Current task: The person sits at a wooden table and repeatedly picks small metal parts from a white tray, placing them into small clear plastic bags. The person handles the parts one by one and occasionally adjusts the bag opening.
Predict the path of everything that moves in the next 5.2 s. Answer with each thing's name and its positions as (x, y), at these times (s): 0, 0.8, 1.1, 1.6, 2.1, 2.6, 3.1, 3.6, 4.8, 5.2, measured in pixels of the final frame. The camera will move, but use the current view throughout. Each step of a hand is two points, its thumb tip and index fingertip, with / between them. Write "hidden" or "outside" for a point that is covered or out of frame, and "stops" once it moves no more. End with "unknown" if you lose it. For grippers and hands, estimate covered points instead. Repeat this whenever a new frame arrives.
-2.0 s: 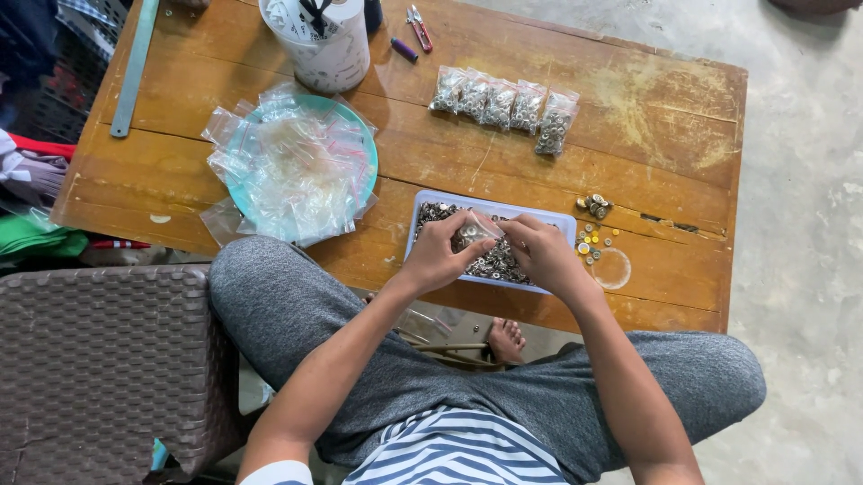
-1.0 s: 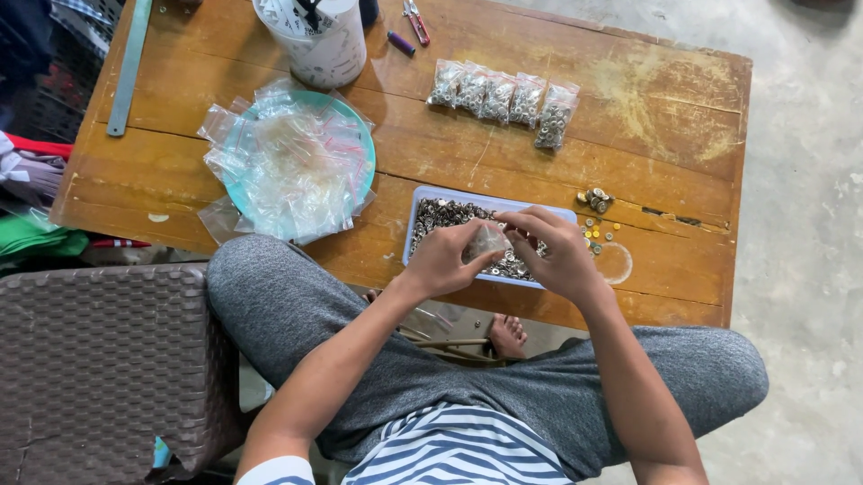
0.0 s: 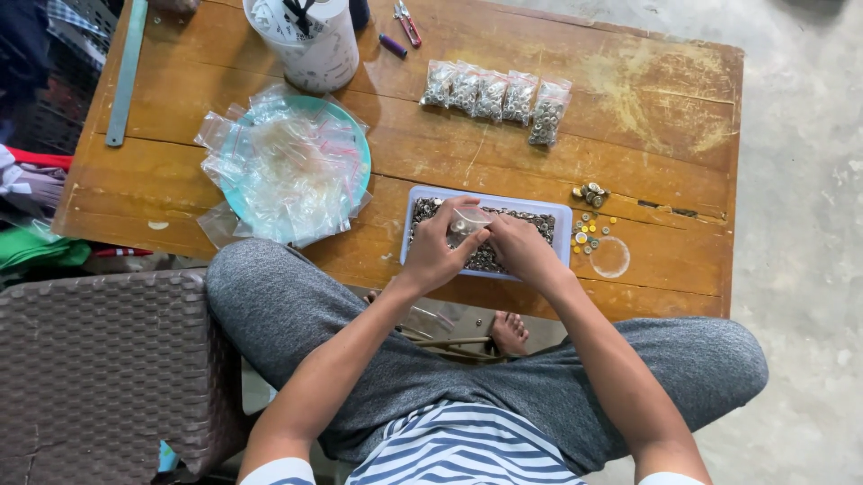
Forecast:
small clear zip bag of metal parts: (467, 224) (473, 235) (474, 235) (476, 237) (476, 237) (478, 234) (485, 227) (446, 194) (467, 226) (466, 230)
left hand: (491, 234)/(480, 201) (494, 249)/(486, 223) (494, 252)/(485, 225) (496, 252)/(488, 224) (496, 251)/(487, 224) (497, 247)/(490, 226) (496, 250)/(495, 214) (466, 219)/(451, 179) (493, 248)/(477, 214) (491, 241)/(480, 228)
right hand: (489, 235)/(489, 230) (509, 230)/(504, 218) (505, 239)/(499, 233) (498, 243)/(509, 237) (501, 236)/(500, 227) (504, 229)/(497, 216) (520, 213)/(515, 200) (452, 233)/(450, 224) (497, 232)/(489, 225) (499, 230)/(497, 223)

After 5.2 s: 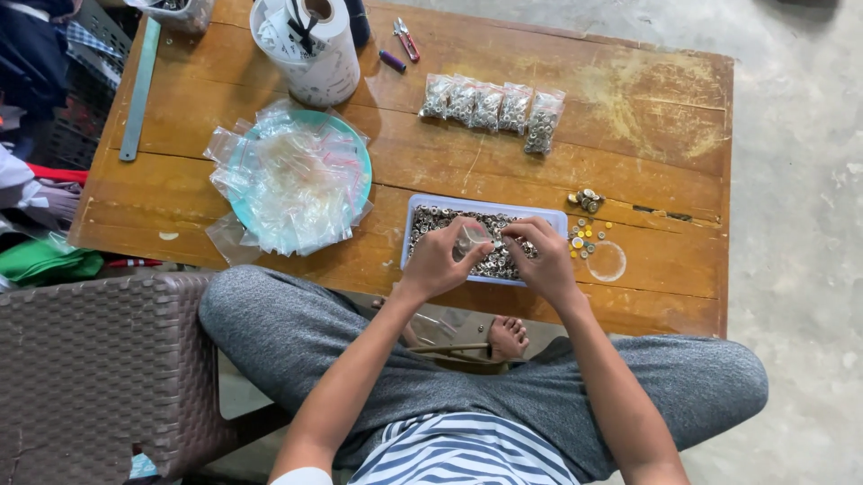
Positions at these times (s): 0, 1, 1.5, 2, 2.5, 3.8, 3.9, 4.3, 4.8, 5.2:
left hand: (495, 250)/(484, 237) (492, 261)/(483, 251) (491, 260)/(480, 252) (494, 271)/(495, 242) (490, 262)/(483, 246) (489, 258)/(478, 250) (493, 266)/(477, 244) (487, 258)/(476, 233) (494, 264)/(486, 244) (494, 265)/(478, 256)
right hand: (503, 240)/(500, 233) (512, 242)/(506, 236) (495, 260)/(491, 251) (499, 259)/(495, 249) (505, 247)/(509, 240) (482, 257)/(488, 253) (479, 258)/(485, 253) (487, 251)/(482, 246) (499, 240)/(497, 240) (497, 244)/(492, 238)

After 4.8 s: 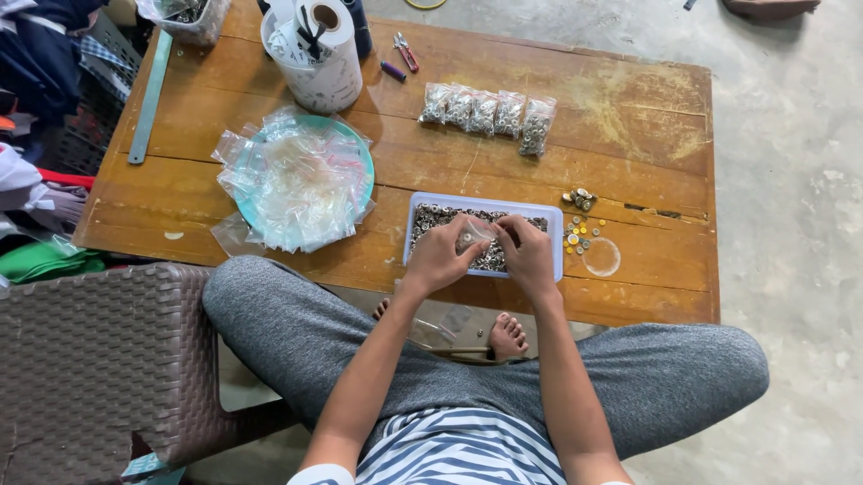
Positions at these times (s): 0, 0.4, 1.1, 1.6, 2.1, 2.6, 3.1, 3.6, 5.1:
small clear zip bag of metal parts: (473, 234) (471, 237) (465, 236) (464, 232) (470, 236) (472, 237) (475, 245) (473, 244) (457, 225)
left hand: (490, 246)/(482, 228) (490, 247)/(475, 240) (478, 238)/(469, 239) (481, 237)/(470, 226) (481, 244)/(471, 227) (479, 249)/(472, 226) (486, 260)/(475, 240) (486, 257)/(478, 240) (481, 236)/(467, 216)
right hand: (495, 226)/(493, 226) (494, 228)/(488, 221) (505, 222)/(501, 219) (479, 245)/(478, 233) (490, 229)/(487, 224) (496, 229)/(488, 221) (484, 234)/(488, 230) (496, 234)/(484, 234) (489, 234)/(481, 229)

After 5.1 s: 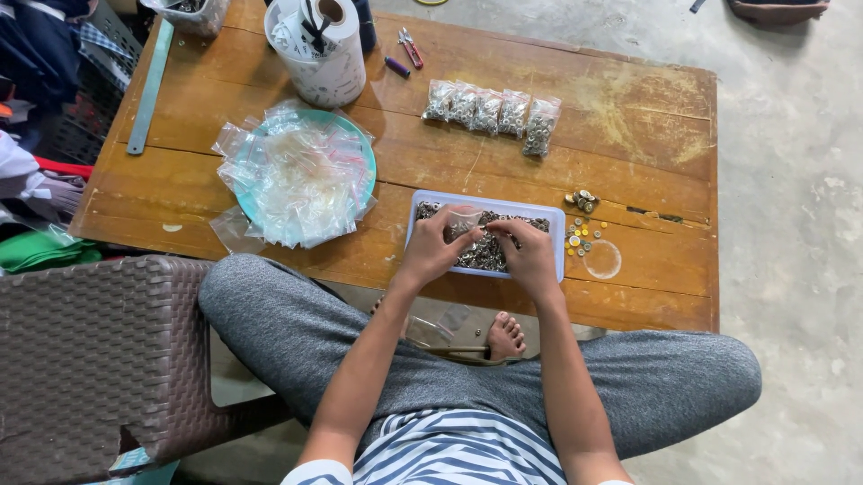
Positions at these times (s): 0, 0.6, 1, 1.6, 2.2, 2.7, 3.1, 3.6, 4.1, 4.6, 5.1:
small clear zip bag of metal parts: (462, 222) (470, 229) (480, 242) (454, 222) (463, 218) (468, 226) (482, 243) (480, 242) (477, 239) (452, 213) (461, 220)
left hand: (486, 234)/(473, 214) (490, 237)/(475, 226) (493, 254)/(486, 239) (472, 217)/(468, 219) (483, 238)/(475, 212) (482, 241)/(481, 218) (491, 256)/(486, 238) (491, 254)/(485, 238) (490, 248)/(482, 238) (463, 226)/(459, 190) (481, 237)/(470, 194)
right hand: (494, 233)/(486, 227) (497, 230)/(498, 219) (494, 239)/(500, 229) (482, 242)/(481, 220) (485, 239)/(481, 232) (497, 227)/(494, 221) (499, 230)/(503, 225) (494, 234)/(493, 230) (508, 228)/(502, 225) (504, 228)/(504, 230) (478, 251)/(474, 235)

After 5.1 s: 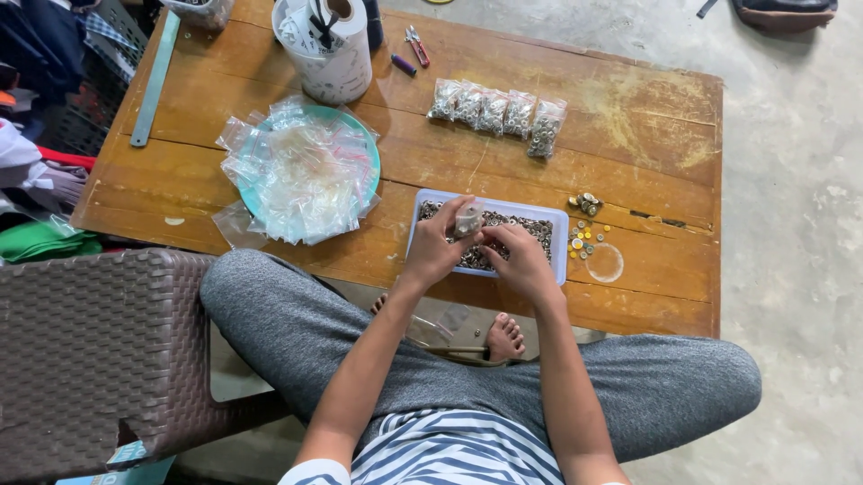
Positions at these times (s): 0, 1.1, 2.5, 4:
small clear zip bag of metal parts: (467, 220) (474, 230) (481, 238) (452, 217)
left hand: (486, 237)/(476, 193) (493, 239)/(482, 224) (496, 249)/(491, 236) (470, 225)/(462, 201)
right hand: (482, 251)/(478, 235) (500, 237)/(498, 232) (504, 234)/(504, 225) (483, 246)/(475, 235)

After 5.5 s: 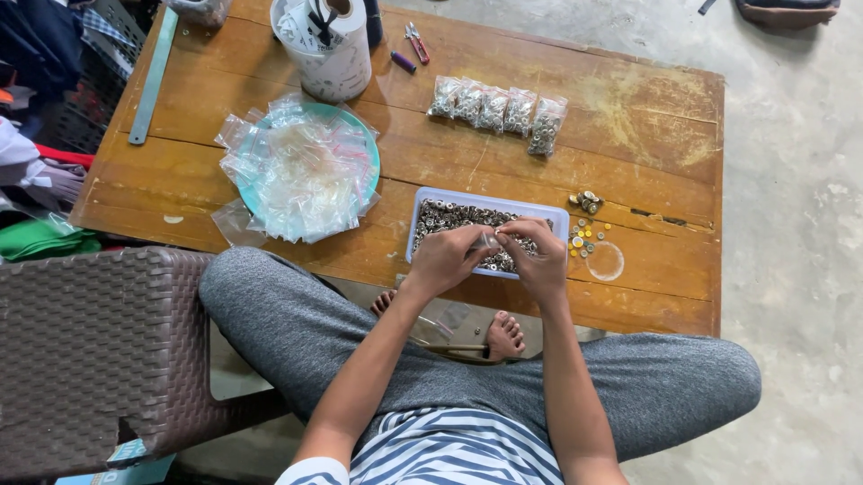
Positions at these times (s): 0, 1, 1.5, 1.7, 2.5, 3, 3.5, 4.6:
small clear zip bag of metal parts: (484, 242) (472, 225) (473, 231) (473, 231) (477, 239) (465, 229) (469, 230) (470, 234)
left hand: (493, 250)/(492, 236) (490, 235)/(490, 215) (496, 242)/(483, 226) (496, 243)/(487, 230) (496, 251)/(489, 239) (478, 228)/(472, 231) (488, 233)/(479, 231) (491, 236)/(482, 234)
right hand: (496, 235)/(500, 230) (492, 240)/(491, 230) (495, 231)/(492, 223) (501, 227)/(493, 218) (507, 227)/(502, 222) (480, 252)/(476, 241) (485, 242)/(482, 233) (495, 234)/(493, 223)

